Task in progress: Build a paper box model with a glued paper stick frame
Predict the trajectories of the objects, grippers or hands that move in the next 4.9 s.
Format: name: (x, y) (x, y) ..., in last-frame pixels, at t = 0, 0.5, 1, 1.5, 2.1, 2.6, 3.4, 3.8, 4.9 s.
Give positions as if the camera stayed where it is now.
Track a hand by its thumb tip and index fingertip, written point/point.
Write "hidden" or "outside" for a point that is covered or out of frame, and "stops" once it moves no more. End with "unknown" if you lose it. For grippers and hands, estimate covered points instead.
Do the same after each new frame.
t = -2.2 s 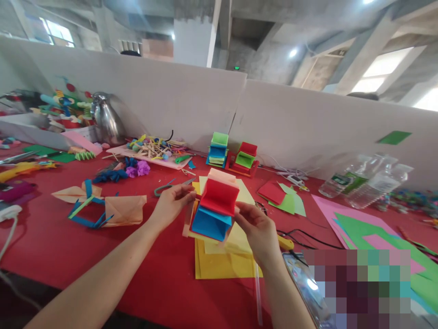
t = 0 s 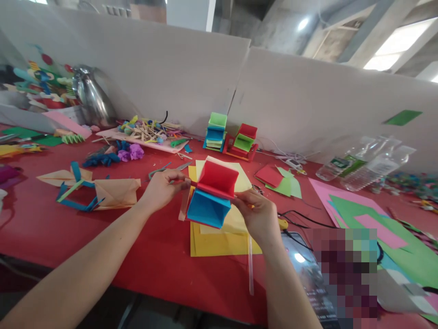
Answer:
red, blue and peach paper box model with stick frame: (212, 195) (214, 192) (222, 189) (222, 193) (221, 192) (219, 192) stops
left hand: (189, 182)/(188, 184) (190, 179)/(193, 173) (191, 179)/(195, 175) (195, 181)/(200, 181) (195, 182)/(200, 180) (196, 182)/(199, 180) (187, 177)/(189, 171) stops
right hand: (232, 195)/(229, 199) (234, 193)/(231, 189) (240, 190)/(246, 175) (240, 187)/(235, 182) (237, 191)/(237, 186) (238, 191)/(234, 185) (268, 187)/(272, 177) (278, 186)/(275, 178) (319, 311)/outside

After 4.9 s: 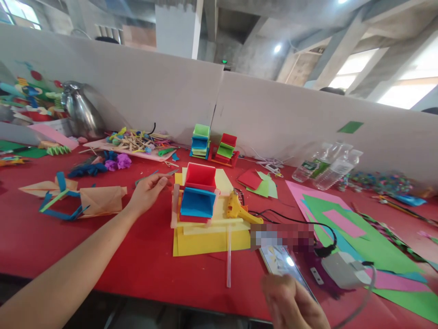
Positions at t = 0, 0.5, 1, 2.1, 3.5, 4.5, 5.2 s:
red, blue and peach paper box model with stick frame: (198, 193) (197, 193) (178, 183) (178, 180) (177, 181) (173, 188) (178, 182)
left hand: (168, 178)/(172, 178) (176, 193)/(171, 202) (164, 177)/(165, 184) (172, 214)/(171, 215) (150, 188)/(151, 185) (162, 178)/(165, 171) (176, 176)/(175, 174)

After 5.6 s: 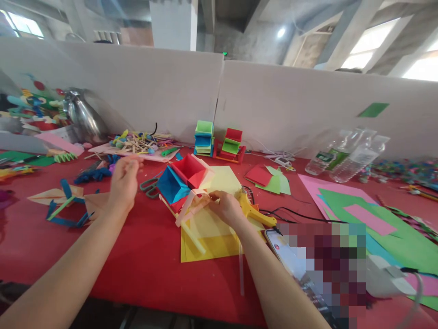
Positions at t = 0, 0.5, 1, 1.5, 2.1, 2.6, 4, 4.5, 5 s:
red, blue and peach paper box model with stick frame: (183, 185) (181, 184) (169, 213) (171, 210) (170, 211) (165, 213) (167, 214) (170, 214) (165, 213)
left hand: (141, 165)/(142, 162) (177, 222)/(165, 222) (140, 257)/(140, 256) (141, 258)/(142, 252) (145, 259)/(139, 248) (145, 254)/(156, 235) (158, 250)/(168, 242) (155, 253)/(169, 245) (153, 256)/(158, 251)
right hand: (210, 201)/(208, 199) (206, 208)/(203, 208) (196, 252)/(196, 247) (197, 250)/(199, 253) (176, 253)/(170, 237) (172, 253)/(166, 237) (171, 249)/(169, 240) (171, 244)/(169, 254) (175, 257)/(176, 237)

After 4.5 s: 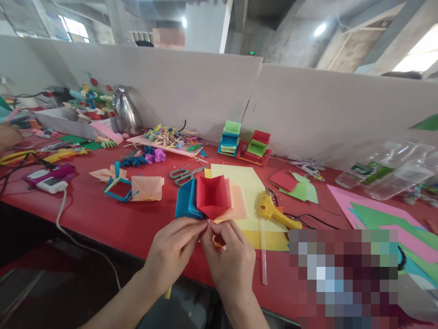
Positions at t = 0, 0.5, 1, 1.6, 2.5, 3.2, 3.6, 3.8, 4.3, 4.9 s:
red, blue and peach paper box model with stick frame: (209, 202) (205, 201) (203, 200) (203, 198) (204, 197) (203, 203) (198, 185) (203, 157) (228, 160) (229, 165)
left hand: (198, 231)/(211, 227) (195, 234)/(199, 230) (196, 247)/(200, 230) (198, 244)/(202, 226) (199, 243)/(207, 220) (186, 176)/(189, 183) (188, 165)/(191, 164) (194, 146)/(192, 149) (213, 144)/(209, 151) (219, 150)/(216, 162)
right hand: (210, 226)/(208, 235) (214, 237)/(214, 222) (213, 231)/(208, 220) (209, 225)/(203, 218) (208, 226)/(203, 212) (222, 228)/(213, 219) (228, 200)/(217, 193) (236, 163)/(228, 160) (248, 159)/(245, 159) (248, 166)/(247, 165)

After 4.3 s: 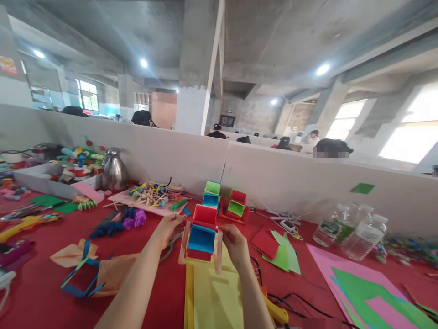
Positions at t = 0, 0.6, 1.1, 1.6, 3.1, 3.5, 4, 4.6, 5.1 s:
left hand: (187, 217)/(184, 222) (194, 219)/(192, 231) (194, 223)/(191, 232) (193, 222)/(190, 233) (194, 223)/(189, 229) (194, 223)/(190, 227) (193, 225)/(187, 220) (193, 220)/(189, 218) (188, 219)/(185, 221)
right hand: (220, 233)/(218, 231) (222, 238)/(221, 235) (219, 238)/(223, 237) (219, 235)/(217, 240) (220, 231)/(222, 236) (220, 231)/(221, 235) (220, 233)/(223, 227) (216, 231)/(217, 231) (221, 231)/(223, 231)

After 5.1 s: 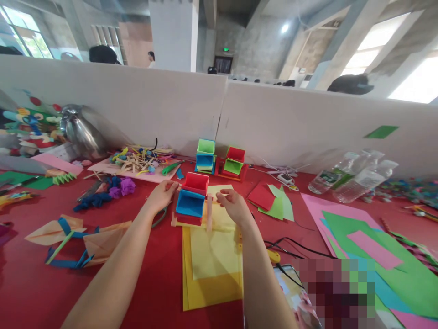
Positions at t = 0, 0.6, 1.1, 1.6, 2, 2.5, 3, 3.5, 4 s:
red, blue and peach paper box model with stick frame: (192, 199) (191, 200) (194, 201) (194, 200) (194, 202) (193, 204) (185, 229) stops
yellow hot glue gun: (271, 256) (271, 256) (271, 256) (271, 256) (271, 256) (271, 256) (271, 256) (255, 243) (255, 233)
left hand: (180, 183)/(177, 185) (171, 197)/(168, 192) (180, 220)/(178, 217) (178, 219)/(175, 214) (178, 221)/(173, 213) (177, 222)/(176, 215) (156, 247)/(151, 229) (208, 304)/(220, 284) (185, 280)/(194, 268)
right hand: (218, 192)/(220, 192) (219, 229)/(218, 225) (213, 232)/(210, 227) (219, 230)/(216, 220) (217, 233)/(214, 222) (209, 236)/(208, 236) (213, 257)/(209, 252) (264, 250)/(258, 236) (261, 246)/(255, 227)

